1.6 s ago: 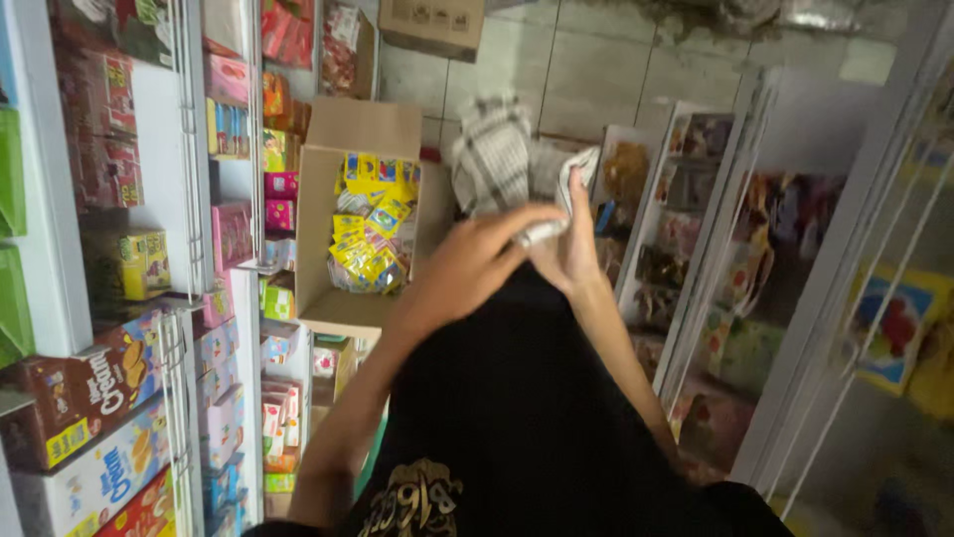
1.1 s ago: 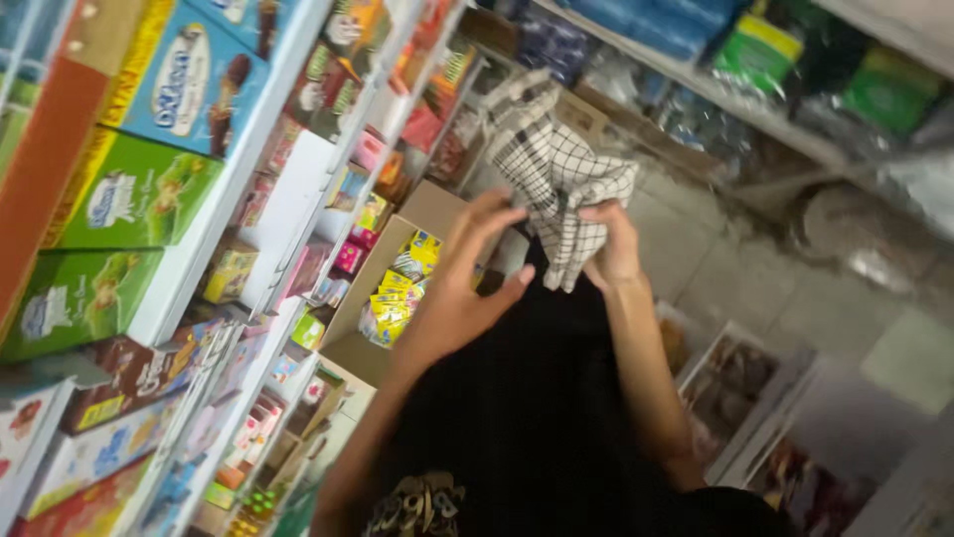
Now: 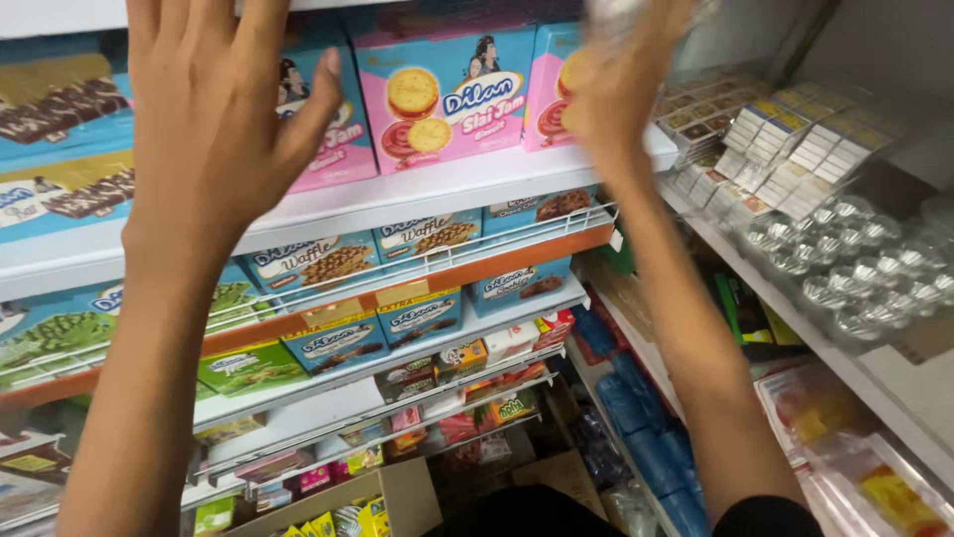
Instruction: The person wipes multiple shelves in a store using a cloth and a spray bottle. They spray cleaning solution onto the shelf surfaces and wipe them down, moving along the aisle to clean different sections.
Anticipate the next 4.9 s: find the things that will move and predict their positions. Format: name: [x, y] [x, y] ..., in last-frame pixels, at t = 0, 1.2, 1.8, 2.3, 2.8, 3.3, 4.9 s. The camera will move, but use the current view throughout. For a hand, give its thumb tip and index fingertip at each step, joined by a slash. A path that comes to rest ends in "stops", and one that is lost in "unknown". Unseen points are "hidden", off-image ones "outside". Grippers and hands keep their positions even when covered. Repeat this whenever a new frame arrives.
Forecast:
checkered cloth: [634, 18] outside outside outside outside outside hidden
left hand: [304, 80]/[282, 2] [411, 39]/outside [347, 67]/outside outside outside outside [294, 174]/[293, 174]
right hand: [580, 44]/outside [557, 7]/outside [339, 60]/outside [58, 140]/outside outside outside unknown

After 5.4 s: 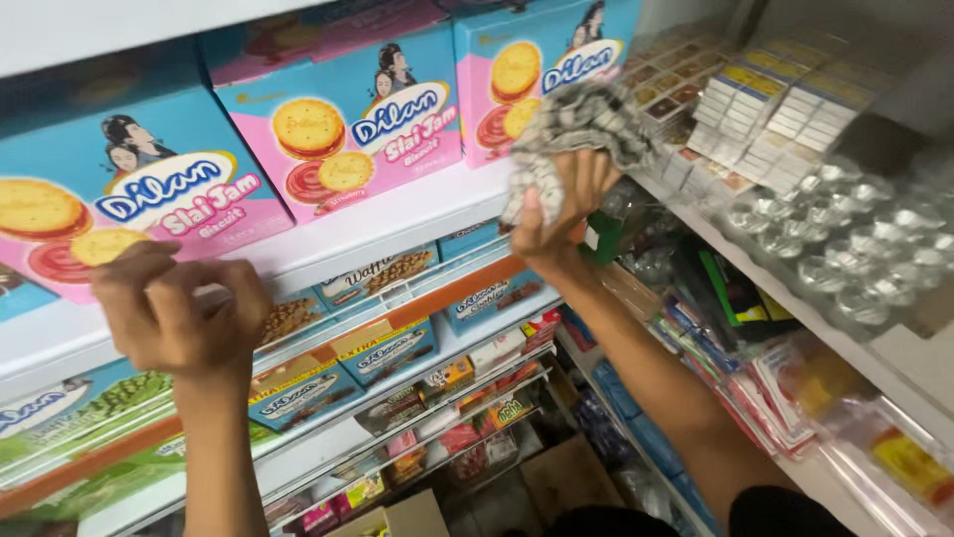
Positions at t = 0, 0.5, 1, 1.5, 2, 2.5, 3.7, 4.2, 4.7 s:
checkered cloth: [578, 134] [614, 128] [430, 209] [486, 180] [248, 261] [25, 332] outside [70, 288] hidden
left hand: [196, 261]/[201, 279] [191, 284]/[183, 280] [244, 284]/[221, 278] [4, 365]/outside outside outside outside outside outside
right hand: [528, 193]/[543, 151] [562, 190]/[589, 165] [330, 274]/[337, 228] [374, 220]/[417, 187] [101, 307]/[180, 272] outside outside outside/[35, 320] unknown

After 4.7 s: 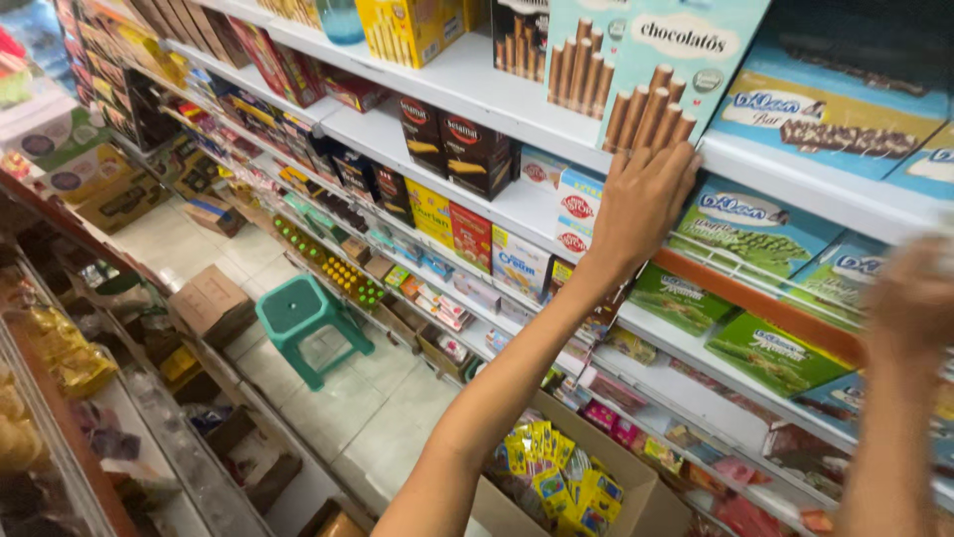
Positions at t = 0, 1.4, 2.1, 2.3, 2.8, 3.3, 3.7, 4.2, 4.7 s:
left hand: [696, 165]/[692, 137] [765, 345]/[771, 310] [829, 383]/[838, 350] outside outside outside outside outside outside

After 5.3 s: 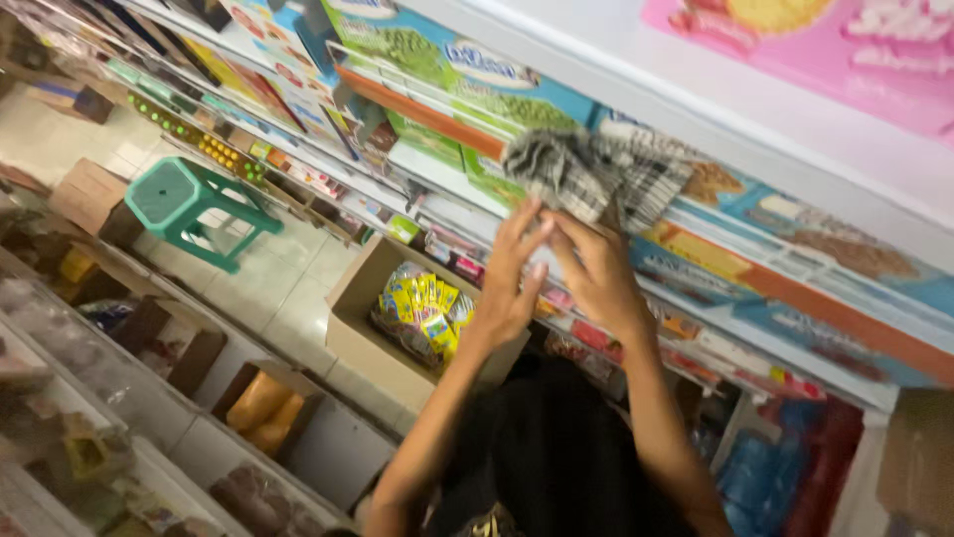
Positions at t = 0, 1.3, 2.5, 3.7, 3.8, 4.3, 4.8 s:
checkered cloth: [593, 175] [620, 201] [555, 185] [860, 394] [908, 415] [778, 366] [888, 444]
left hand: [554, 260]/[552, 213] [586, 232]/[598, 211] [562, 222]/[556, 176] [692, 405]/[724, 374] [698, 408]/[724, 377] [712, 417]/[727, 387] [723, 402]/[719, 384]
right hand: [550, 232]/[539, 204] [652, 230]/[671, 197] [651, 265]/[680, 246] [786, 423]/[843, 401] [832, 430]/[881, 410] [733, 394]/[768, 364] [843, 453]/[892, 431]

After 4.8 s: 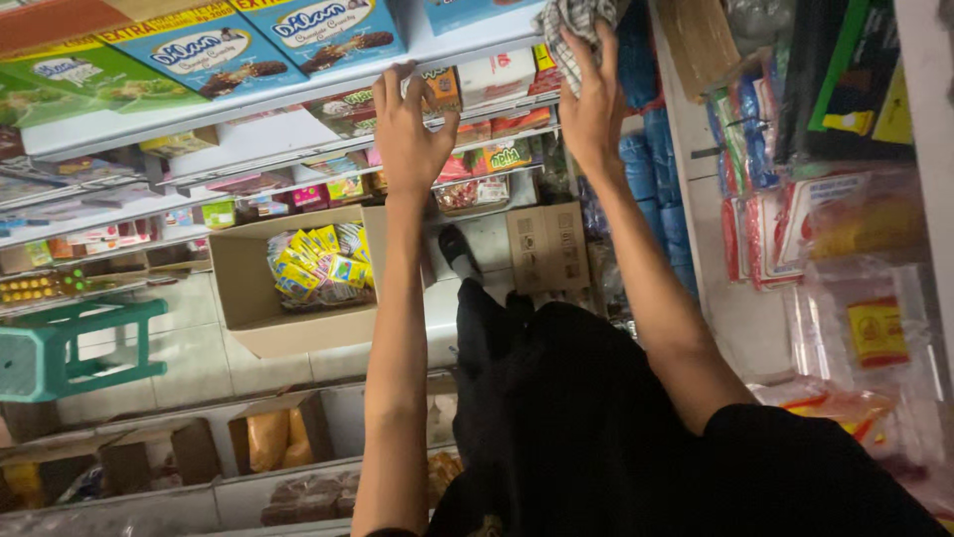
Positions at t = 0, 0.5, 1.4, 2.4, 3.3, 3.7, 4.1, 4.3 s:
checkered cloth: [575, 27] [505, 61] [524, 80] [153, 162] [202, 136] [160, 146] [41, 131] [72, 124]
left hand: [452, 111]/[428, 97] [435, 96]/[418, 75] [391, 105]/[384, 90] [142, 140]/[120, 157] [207, 141]/[189, 148] [152, 145]/[131, 154] [51, 122]/outside [91, 121]/[52, 130]
right hand: [564, 70]/[561, 11] [479, 85]/[497, 48] [526, 59]/[542, 39] [233, 296]/[228, 295] [213, 322]/[116, 326] [204, 284]/[112, 262] [330, 188]/[307, 167] [337, 192]/[327, 176]

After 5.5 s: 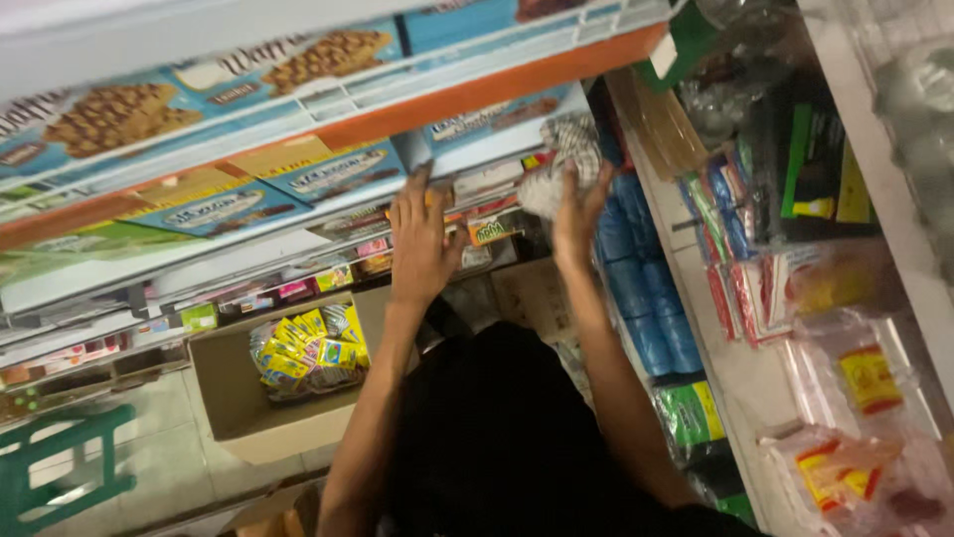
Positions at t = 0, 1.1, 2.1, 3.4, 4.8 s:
checkered cloth: [563, 161] [546, 226] [363, 251] [223, 299] [321, 269]
left hand: [471, 221]/[457, 184] [510, 384]/[506, 361] [280, 306]/[231, 277] [161, 358]/[122, 319] [306, 343]/[304, 334]
right hand: [559, 155]/[599, 140] [541, 198]/[532, 192] [344, 218]/[361, 212] [207, 275]/[251, 265] [302, 253]/[288, 251]

